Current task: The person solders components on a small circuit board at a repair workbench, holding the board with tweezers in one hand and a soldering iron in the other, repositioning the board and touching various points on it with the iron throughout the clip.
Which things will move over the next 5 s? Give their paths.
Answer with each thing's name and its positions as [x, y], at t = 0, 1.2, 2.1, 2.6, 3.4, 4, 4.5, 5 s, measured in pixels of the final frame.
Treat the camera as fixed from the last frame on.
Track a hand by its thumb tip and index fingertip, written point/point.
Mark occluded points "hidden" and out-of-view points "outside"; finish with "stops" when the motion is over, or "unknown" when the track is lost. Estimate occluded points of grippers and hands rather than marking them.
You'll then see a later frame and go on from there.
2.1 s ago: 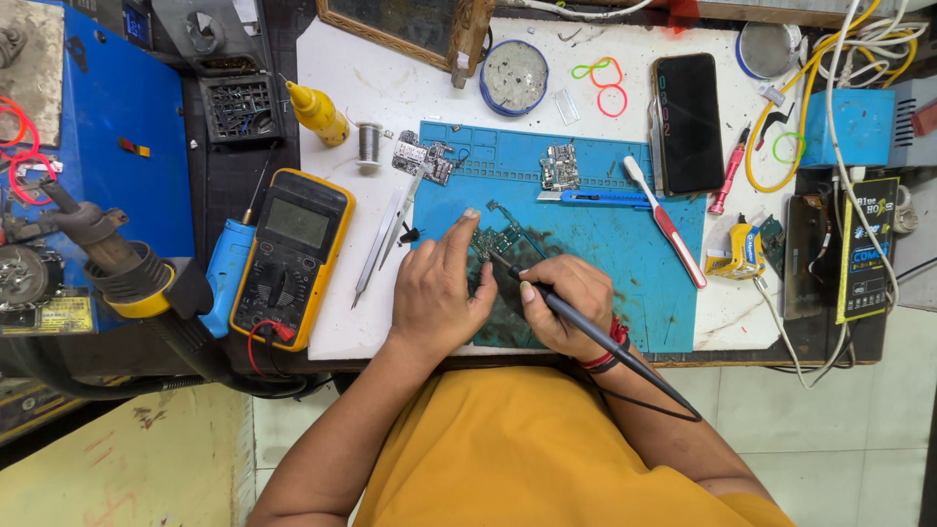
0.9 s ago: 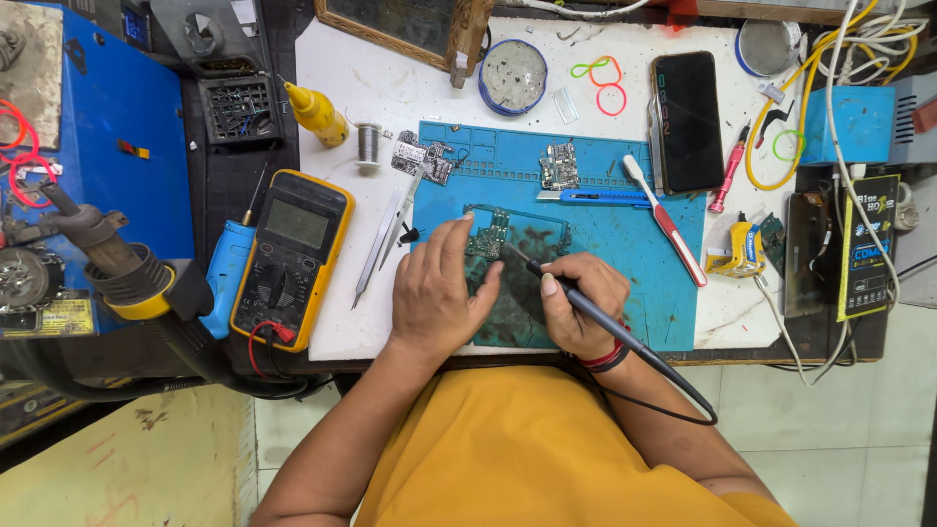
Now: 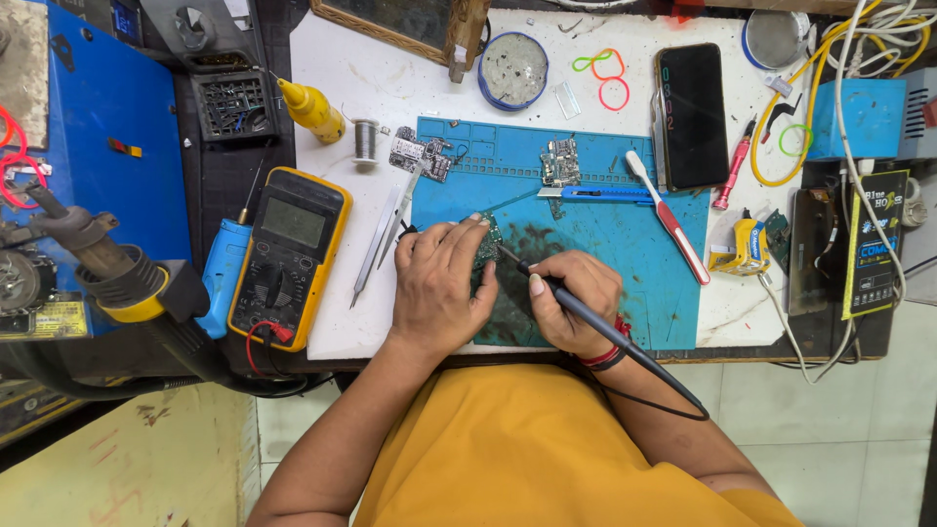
left hand: [489, 268]/[482, 225] [490, 269]/[482, 226] [491, 269]/[483, 226] [490, 267]/[481, 225] [488, 265]/[469, 215] [502, 283]/[478, 238] [496, 280]/[471, 238] [496, 275]/[472, 240]
right hand: [535, 274]/[540, 271] [534, 277]/[538, 275] [532, 277]/[535, 275] [534, 274]/[538, 273] [539, 269]/[551, 247] [549, 265]/[554, 255] [528, 276]/[536, 274] [528, 277]/[535, 274]

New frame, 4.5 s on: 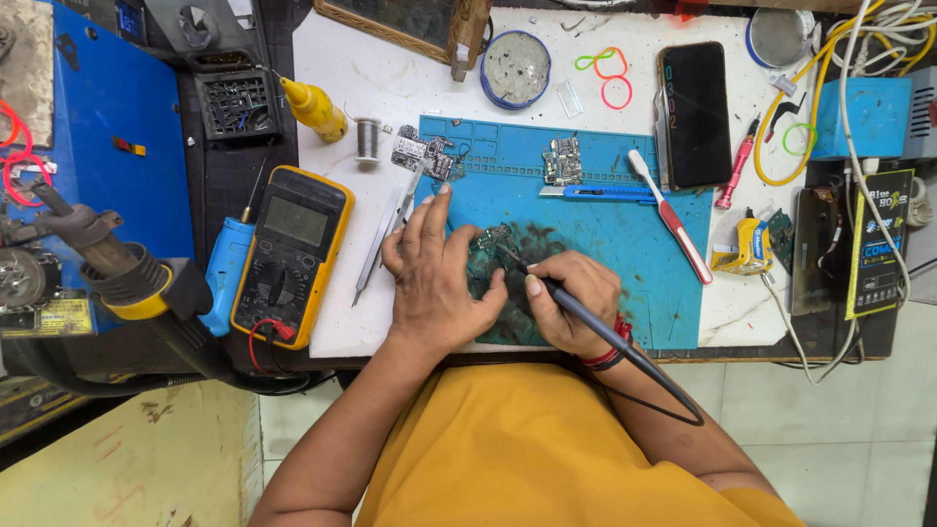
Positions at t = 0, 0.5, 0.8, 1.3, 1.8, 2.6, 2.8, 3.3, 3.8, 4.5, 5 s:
dark grey soldering iron: [589, 318] [588, 320] [587, 320] [584, 327] [587, 323] [582, 325] [582, 325] [582, 325] [575, 313] [603, 289] [588, 300]
left hand: [499, 278]/[473, 235] [498, 273]/[475, 238] [497, 270]/[476, 239] [496, 269]/[475, 238] [497, 269]/[476, 238] [497, 268]/[476, 239] [496, 268]/[476, 239] [496, 269]/[475, 240] [480, 280]/[468, 240] [499, 276]/[473, 233] [500, 283]/[474, 228]
right hand: [530, 275]/[539, 272] [531, 275]/[537, 273] [531, 275]/[538, 275] [522, 283]/[527, 273] [535, 280]/[538, 278] [527, 278]/[531, 272] [525, 278]/[532, 271] [525, 279]/[532, 271] [528, 261]/[532, 246] [548, 254]/[554, 233] [529, 263]/[536, 266]

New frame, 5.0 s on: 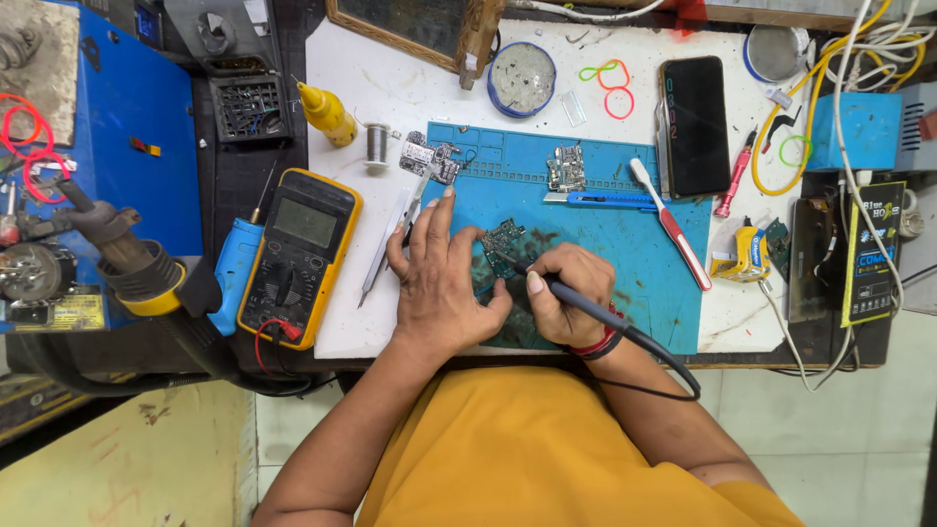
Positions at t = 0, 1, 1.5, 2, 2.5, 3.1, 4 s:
dark grey soldering iron: [589, 306] [592, 308] [602, 299] [610, 275] stops
left hand: [501, 288]/[477, 234] [503, 293]/[478, 238] [503, 293]/[480, 239] [499, 298]/[488, 241] [499, 297]/[489, 242] [494, 299]/[494, 243] [490, 299]/[497, 243]
right hand: [531, 269]/[538, 272] [535, 272]/[543, 274] [542, 266]/[546, 267] [559, 256]/[559, 259] stops

